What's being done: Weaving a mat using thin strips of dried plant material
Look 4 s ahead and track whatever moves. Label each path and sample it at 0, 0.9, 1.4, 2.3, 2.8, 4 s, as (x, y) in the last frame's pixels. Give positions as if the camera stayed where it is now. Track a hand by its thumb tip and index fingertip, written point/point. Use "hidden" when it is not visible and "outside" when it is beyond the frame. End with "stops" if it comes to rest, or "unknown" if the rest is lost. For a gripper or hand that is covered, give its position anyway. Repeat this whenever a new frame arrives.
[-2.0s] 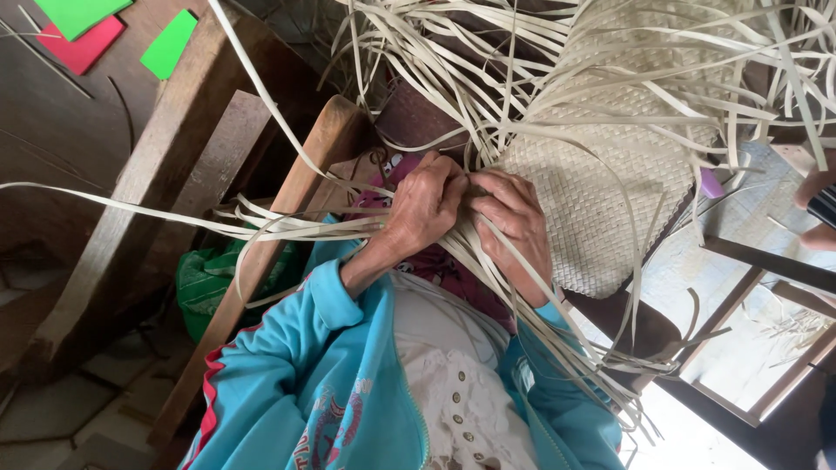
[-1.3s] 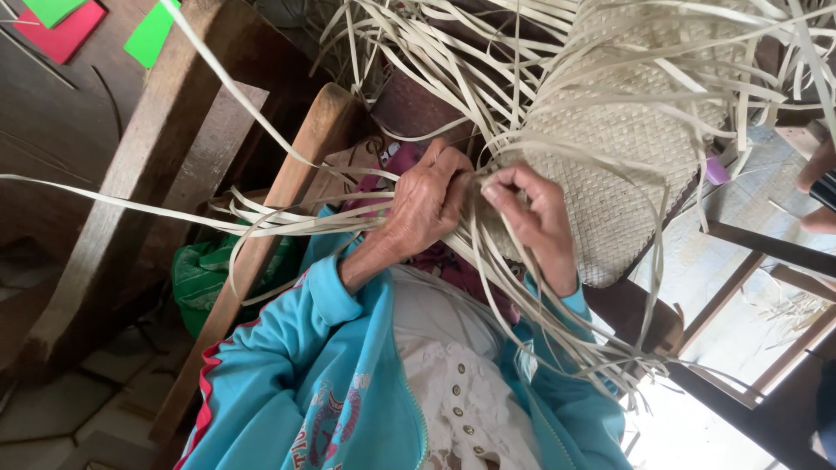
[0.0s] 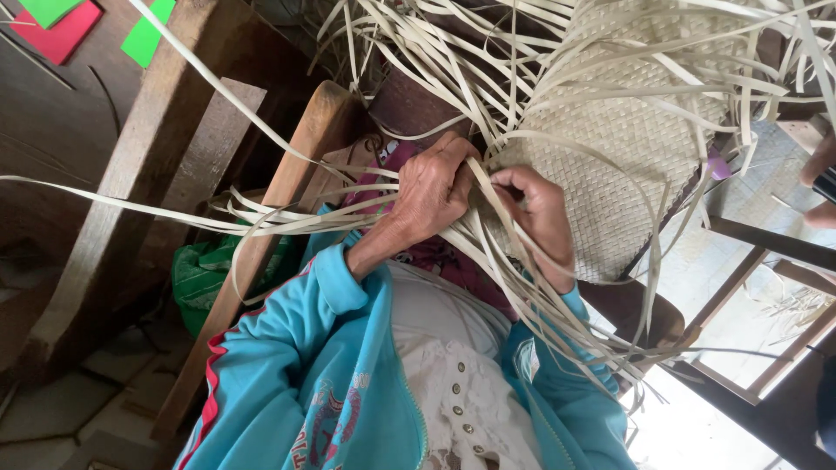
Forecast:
partly woven straw mat with loose strips: (611, 141) (614, 140) (618, 143) (620, 148) (627, 155) (625, 143)
left hand: (466, 168)/(475, 162) (469, 180)/(477, 168) (473, 188)/(485, 166) (482, 160)/(479, 150) (485, 146)/(479, 149) (496, 140)/(479, 140)
right hand: (478, 192)/(479, 188) (492, 182)/(493, 180) (510, 159)/(494, 165) (511, 175)/(507, 172) outside (623, 184)/(611, 191)

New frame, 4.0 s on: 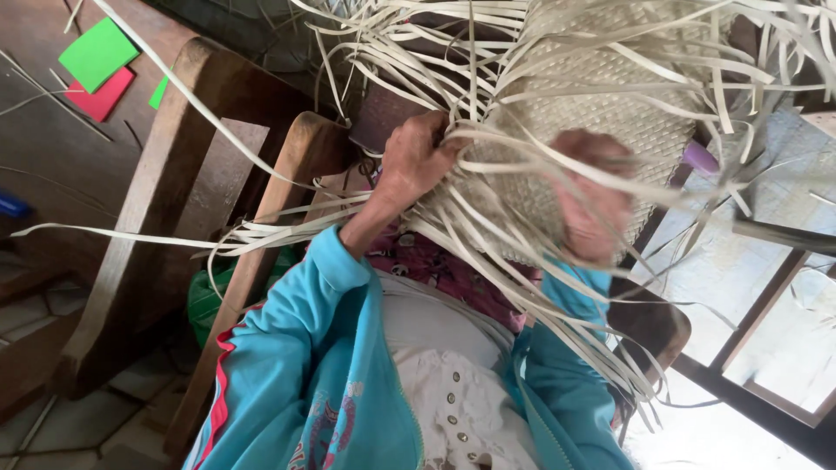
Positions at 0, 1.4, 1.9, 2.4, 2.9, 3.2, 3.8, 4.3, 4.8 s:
partly woven straw mat with loose strips: (583, 133) (582, 150) (585, 145) (579, 138) (564, 116) (557, 112) (546, 107) (544, 105) (550, 110)
left hand: (467, 146)/(453, 147) (152, 233)/(170, 248) (428, 170)/(418, 175) (429, 168)/(422, 173) (414, 189)/(416, 175) (416, 179)/(422, 172) (427, 166)/(425, 164) (434, 180)/(427, 169) (426, 171)/(426, 165)
right hand: (577, 169)/(571, 178) (484, 148)/(491, 121) (486, 159)/(490, 126) (473, 195)/(465, 174) (431, 162)/(421, 151) (433, 180)/(429, 180) (451, 186)/(445, 180) (435, 150)/(438, 151) (452, 152)/(440, 135)

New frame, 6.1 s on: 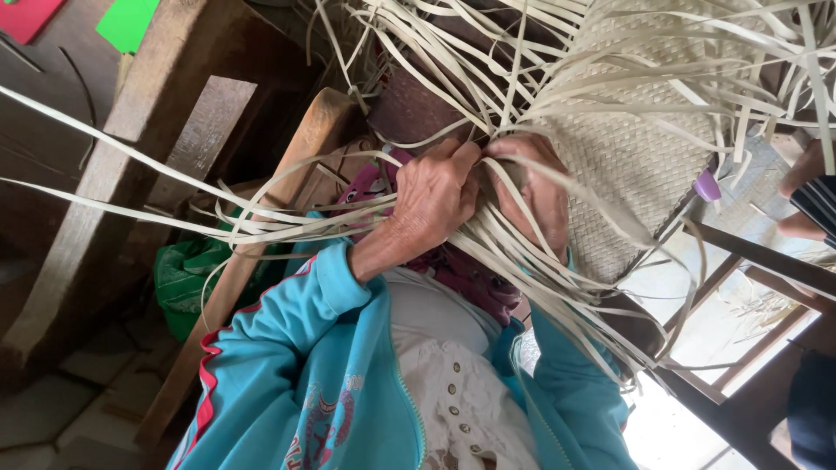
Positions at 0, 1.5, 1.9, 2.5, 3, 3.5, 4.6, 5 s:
partly woven straw mat with loose strips: (614, 141) (611, 148) (607, 149) (600, 146) (599, 123) (599, 118) (614, 131) (614, 127)
left hand: (468, 182)/(466, 174) (481, 194)/(487, 174) (477, 182)/(486, 172) (476, 183)/(490, 165) (503, 174)/(504, 159) (500, 160)/(496, 153) (499, 152)/(492, 137) (500, 73)/(485, 78)
right hand: (484, 164)/(486, 152) (525, 167)/(515, 173) (510, 177)/(505, 162) (529, 186)/(508, 170) (542, 155)/(534, 146) (543, 190)/(523, 170) (499, 188)/(486, 191) (500, 183)/(488, 192)

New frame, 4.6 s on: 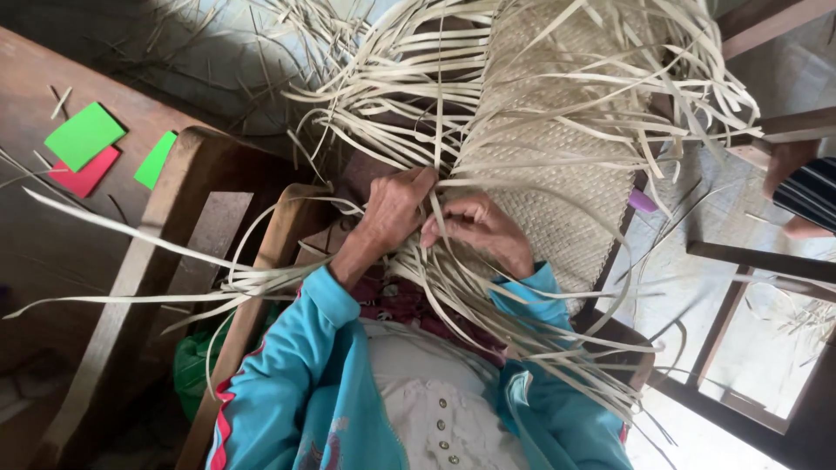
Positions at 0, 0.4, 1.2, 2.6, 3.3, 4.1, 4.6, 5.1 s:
left hand: (440, 202)/(431, 191) (423, 142)/(413, 147) (378, 150)/(339, 119) (335, 212)/(300, 178) (331, 199)/(307, 169) (333, 201)/(303, 168) (486, 297)/(476, 224) (486, 274)/(478, 232)
right hand: (424, 226)/(416, 230) (434, 224)/(427, 233) (534, 226)/(524, 213) (635, 341)/(681, 328) (639, 340)/(663, 319) (612, 334)/(656, 314) (616, 325)/(580, 297) (757, 240)/(701, 215)

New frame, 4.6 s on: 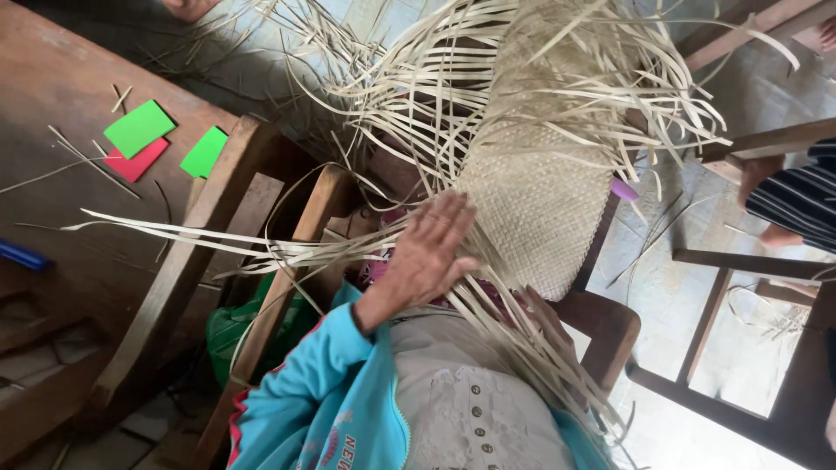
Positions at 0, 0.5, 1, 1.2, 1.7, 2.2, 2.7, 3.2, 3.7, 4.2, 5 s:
partly woven straw mat with loose strips: (533, 167) (531, 168) (536, 157) (537, 155) (535, 154) (533, 154) (538, 155) (543, 158) (543, 157) (539, 155) (538, 148)
left hand: (485, 264)/(476, 206) (484, 249)/(477, 217) (428, 194)/(424, 190) (427, 194)/(425, 189) (421, 189)/(421, 187) (439, 195)/(423, 192) (440, 175)/(434, 176) (445, 187)/(430, 185) (444, 193)/(428, 188) (445, 192)/(432, 186) (438, 179)/(423, 181)
right hand: (595, 299)/(566, 279) (697, 213)/(658, 199) (434, 171)/(425, 160) (426, 167)/(422, 158) (429, 175)/(429, 179) (573, 155)/(553, 162) (449, 170)/(446, 167) (460, 182)/(457, 179) (548, 138)/(549, 144) (451, 170)/(454, 163) (442, 198)/(453, 197)

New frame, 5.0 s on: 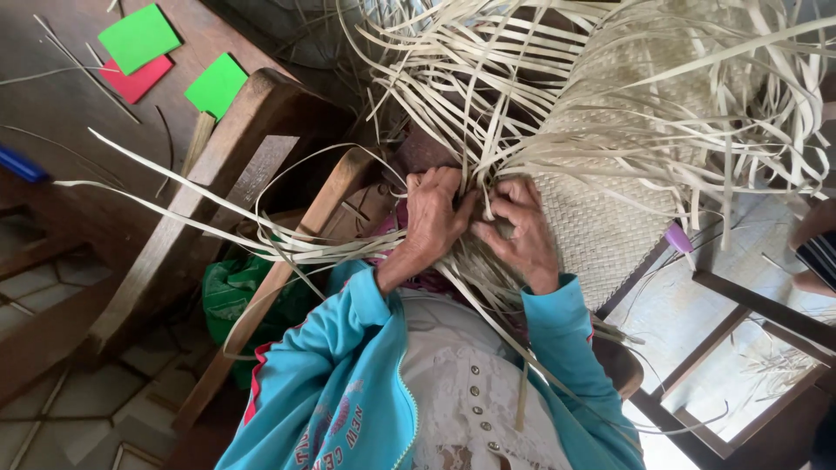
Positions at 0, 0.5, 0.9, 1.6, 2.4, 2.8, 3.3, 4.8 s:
partly woven straw mat with loose strips: (598, 172) (605, 179) (615, 188) (601, 191) stops
left hand: (475, 197)/(458, 198) (522, 243)/(511, 219) (454, 321)/(463, 325) (476, 198)/(457, 196) (457, 205)/(446, 205) (461, 208)/(451, 211) (456, 203)/(450, 208) (464, 219)/(461, 218)
right hand: (474, 223)/(487, 223) (481, 239)/(491, 233) (492, 221)/(482, 203) (488, 191)/(493, 184) (470, 203)/(492, 185) (496, 193)/(506, 187) (503, 193)/(498, 189) (477, 225)/(482, 219)

